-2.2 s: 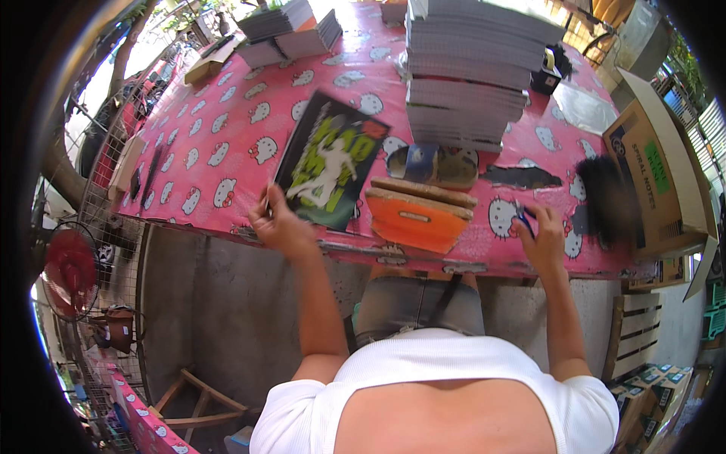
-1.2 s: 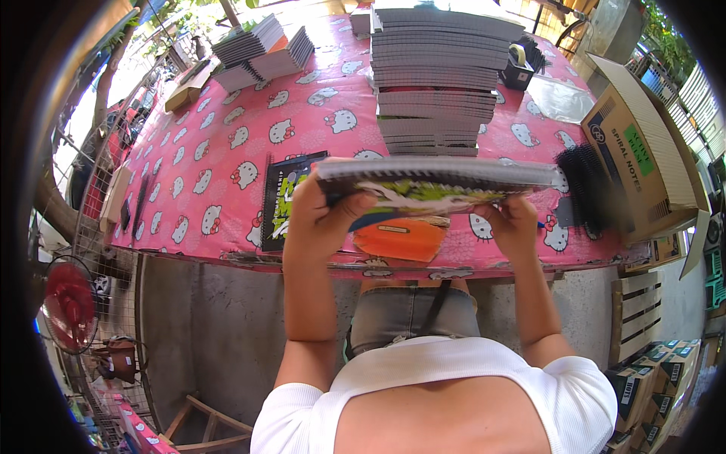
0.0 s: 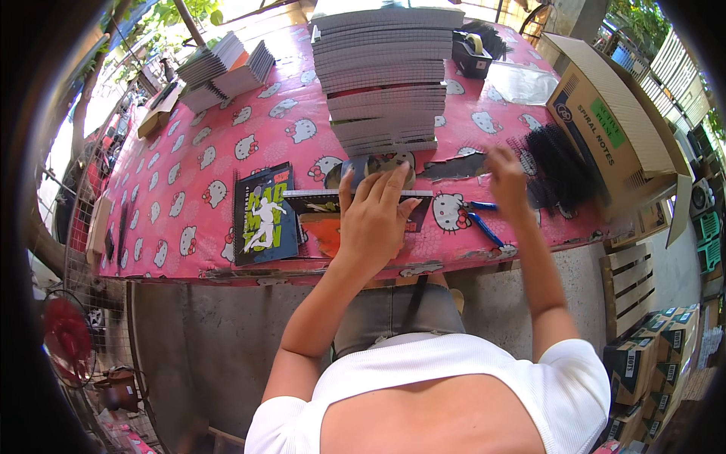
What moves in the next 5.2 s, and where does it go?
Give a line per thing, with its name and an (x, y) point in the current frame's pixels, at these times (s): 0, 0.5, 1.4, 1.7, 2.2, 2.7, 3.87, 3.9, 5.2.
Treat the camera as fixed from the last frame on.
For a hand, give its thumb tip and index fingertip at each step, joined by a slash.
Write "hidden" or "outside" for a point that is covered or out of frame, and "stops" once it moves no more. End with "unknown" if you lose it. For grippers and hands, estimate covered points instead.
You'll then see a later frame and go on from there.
badminton cover notebook: (354, 208) (358, 207) (354, 216) (361, 209) (368, 208) (362, 206) (246, 197) (269, 181) (338, 199)
blue-handled pliers: (479, 217) (479, 217) (479, 217) (479, 217) (479, 217) (479, 217) (480, 216) (484, 219) (405, 272)
worn slipper with blue strap: (369, 171) (369, 171) (369, 171) (368, 165) (430, 169) (430, 138) (377, 175) stops
black spiral coil: (505, 159) (459, 192) (442, 206) (447, 205) (439, 200) (437, 189) (252, 168) (297, 160) (388, 195)
left hand: (411, 199)/(409, 166) (416, 201)/(411, 189) (407, 212)/(393, 199) (388, 209)/(367, 191) (393, 203)/(369, 192) (360, 199)/(331, 183) (251, 260)/(235, 266) (291, 263)/(281, 265) (351, 234)/(354, 227)
right hand: (497, 166)/(486, 149) (447, 195)/(446, 178) (430, 181)/(424, 162) (398, 188)/(396, 168) (446, 174)/(439, 158) (411, 169)/(395, 147) (475, 225)/(484, 198) (478, 226)/(488, 201) (414, 257)/(400, 255)

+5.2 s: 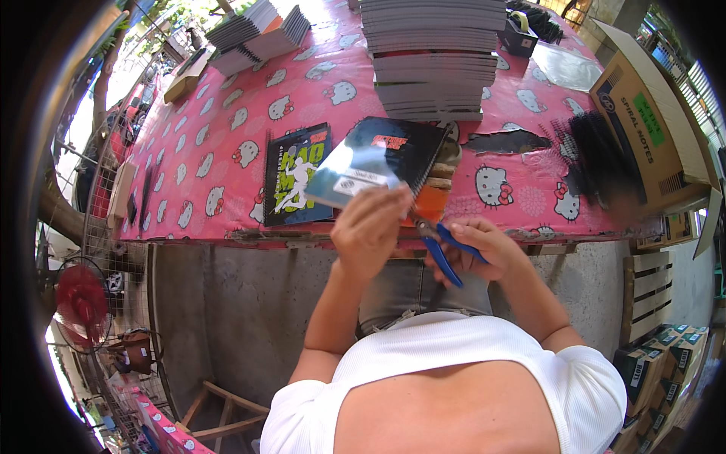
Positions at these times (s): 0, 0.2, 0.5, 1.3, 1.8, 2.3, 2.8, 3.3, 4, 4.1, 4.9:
badminton cover notebook: (380, 162) (283, 147) (211, 201) (281, 182) stops
badminton cover notebook: hidden hidden hidden (418, 137) (391, 172) (394, 173) (391, 173) stops
blue-handled pliers: (445, 244) (514, 185) (515, 193) stops
black spiral coil: (432, 162) (355, 173) (252, 195) hidden hidden hidden hidden hidden hidden hidden hidden
black spiral coil: hidden hidden hidden hidden hidden (498, 142) (501, 157) (491, 164) (492, 161) (491, 165) (488, 178)
left hand: (391, 200)/(395, 192) (222, 165)/(215, 159) (201, 103)/(200, 107) (357, 134)/(348, 109) (440, 175)/(434, 126) (454, 170)/(444, 159) (455, 171)/(440, 161) (456, 174)/(440, 164) (454, 174)/(442, 161) (453, 175)/(442, 163) (452, 187)/(445, 176)
right hand: (454, 229)/(439, 226) (502, 191)/(510, 174) (486, 96)/(500, 69) (484, 155)/(490, 135) (483, 183)/(482, 170) (496, 151)/(490, 132) (486, 163)/(490, 147) (471, 167)/(480, 158) (475, 170)/(479, 158) (479, 170)/(475, 160) (480, 181)/(471, 171)

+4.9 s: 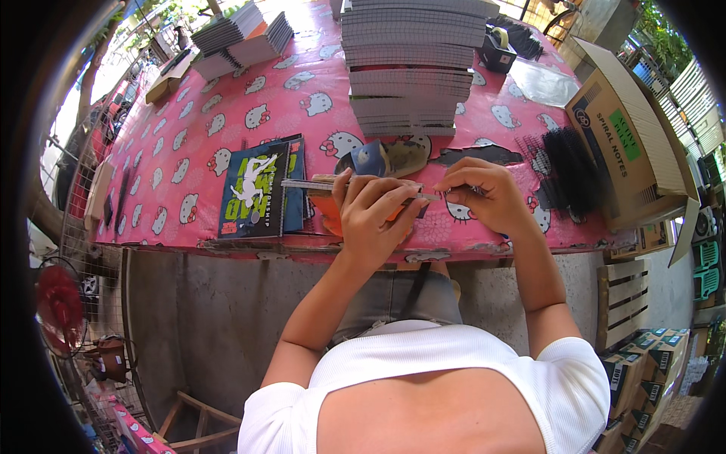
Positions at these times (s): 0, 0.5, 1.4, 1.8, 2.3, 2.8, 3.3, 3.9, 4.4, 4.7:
badminton cover notebook: (357, 193) (357, 198) (363, 192) (359, 195) (369, 188) (366, 191) (371, 189) (379, 183) (378, 183) (284, 172)
worn slipper with blue strap: (385, 157) (385, 157) (385, 157) (385, 157) (498, 151) (407, 151) (431, 120) (386, 112) (377, 145) (381, 160)
black spiral coil: (457, 193) (455, 210) (452, 189) (449, 199) (439, 185) (436, 179) (425, 169) (393, 164) (388, 170) (289, 163)
left hand: (420, 202)/(414, 192) (415, 217)/(411, 202) (411, 193)/(398, 180) (409, 200)/(397, 183) (409, 191)/(386, 175) (396, 191)/(371, 162) (356, 182)/(327, 167) (328, 172)/(310, 151) (316, 167)/(308, 150) (292, 220)/(258, 226)
right hand: (449, 196)/(440, 186) (452, 216)/(439, 207) (437, 190)/(441, 176) (432, 154)/(427, 142) (461, 155)/(451, 142) (438, 154)/(428, 129) (408, 156)/(388, 125) (382, 147)/(364, 117) (404, 156)/(399, 124) (482, 218)/(487, 188)

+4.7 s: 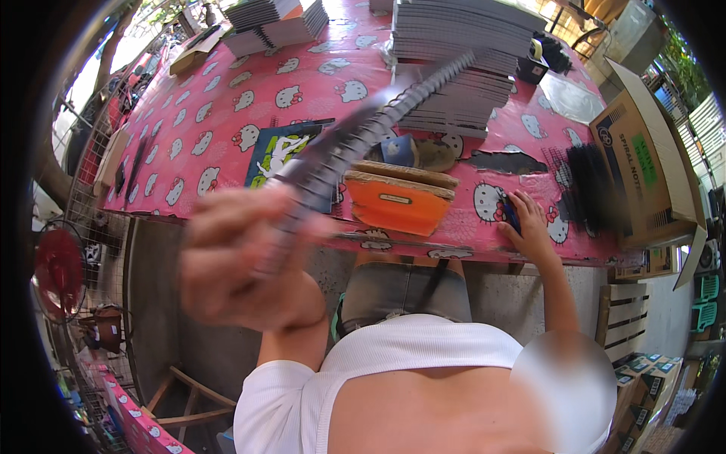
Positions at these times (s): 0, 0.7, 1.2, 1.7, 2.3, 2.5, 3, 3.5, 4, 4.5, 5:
badminton cover notebook: (340, 148) (383, 168) (376, 163) (275, 175) stops
badminton cover notebook: hidden hidden hidden hidden hidden hidden (433, 141) (396, 182) stops
blue-handled pliers: (512, 212) (452, 243) (471, 216) (509, 215) stops
black spiral coil: (361, 136) (438, 181) (400, 144) hidden hidden hidden hidden hidden hidden hidden hidden
black spiral coil: hidden hidden hidden hidden hidden hidden hidden hidden (563, 184) (507, 177) (494, 188)
left hand: (352, 196)/(319, 196) (408, 220)/(416, 208) (345, 182)/(329, 196) (233, 173)/(236, 168) outside (315, 103)/(418, 105) (380, 137)/(373, 115) (445, 202)/(444, 148) (450, 194)/(442, 148) (449, 181)/(445, 168) (459, 185)/(449, 176)
right hand: (503, 221)/(512, 193) (446, 257)/(448, 226) (472, 222)/(470, 207) (506, 135)/(522, 117) outside (470, 17)/(459, 5) (476, 182)/(485, 161) (556, 153)/(577, 145) (549, 169)/(574, 167) (502, 186)/(500, 165) (481, 191)/(482, 178)

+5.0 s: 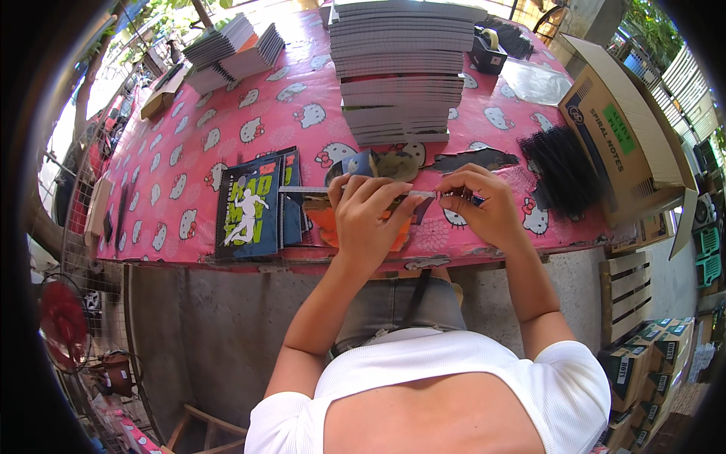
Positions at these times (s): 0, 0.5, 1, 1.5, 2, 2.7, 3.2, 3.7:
worn slipper with blue strap: (372, 167) (372, 167) (372, 167) (372, 167) (372, 167) (387, 162) (430, 162) (419, 132)
black spiral coil: (456, 194) (453, 188) (456, 211) (454, 187) (444, 197) (449, 203) (438, 188) (431, 179)
left hand: (417, 198)/(406, 190) (416, 199)/(407, 189) (407, 229)/(409, 213) (412, 196)/(398, 181) (409, 202)/(397, 189) (406, 202)/(384, 185) (409, 199)/(385, 188) (373, 198)/(344, 181)
right hand: (443, 199)/(441, 186) (446, 186)/(438, 176) (442, 216)/(431, 207) (440, 198)/(440, 181) (431, 197)/(436, 185) (407, 171)/(410, 153) (455, 160)/(448, 144) (414, 166)/(399, 140)

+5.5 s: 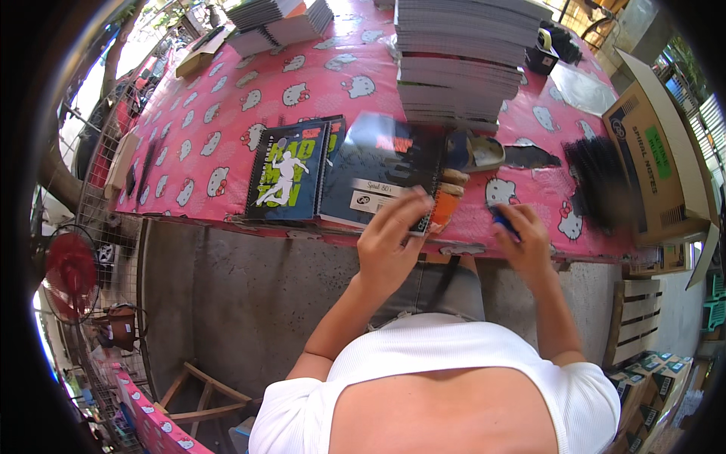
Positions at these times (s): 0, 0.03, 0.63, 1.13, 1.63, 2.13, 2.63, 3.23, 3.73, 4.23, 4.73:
badminton cover notebook: (380, 173) (384, 166) (384, 170) (233, 207) (292, 156) stops
badminton cover notebook: hidden hidden hidden hidden hidden (449, 125) (435, 157) (413, 180) (416, 177) (410, 179) (408, 181)
blue-handled pliers: (505, 222) (491, 228) (449, 248) (532, 213) stops
black spiral coil: (438, 182) (439, 174) (441, 180) (254, 197) hidden hidden hidden hidden hidden hidden hidden
black spiral coil: hidden hidden hidden hidden hidden hidden hidden hidden (574, 162) (545, 153) (517, 162)
left hand: (433, 222)/(428, 208) (434, 220)/(423, 204) (414, 227)/(423, 223) (134, 184)/(114, 191) (319, 114)/(293, 101) (374, 132)/(365, 105) (365, 149)/(352, 126) (392, 183)/(346, 147) (459, 178)/(432, 122) (479, 194)/(471, 168) (480, 190)/(467, 178)
right hand: (491, 233)/(501, 207) (481, 242)/(489, 213) (456, 259)/(449, 258) (524, 131)/(536, 112) outside (497, 163)/(508, 145) (475, 189)/(477, 183) (439, 229)/(467, 178) (568, 171)/(575, 165) (545, 156)/(545, 142) (501, 175)/(502, 152)

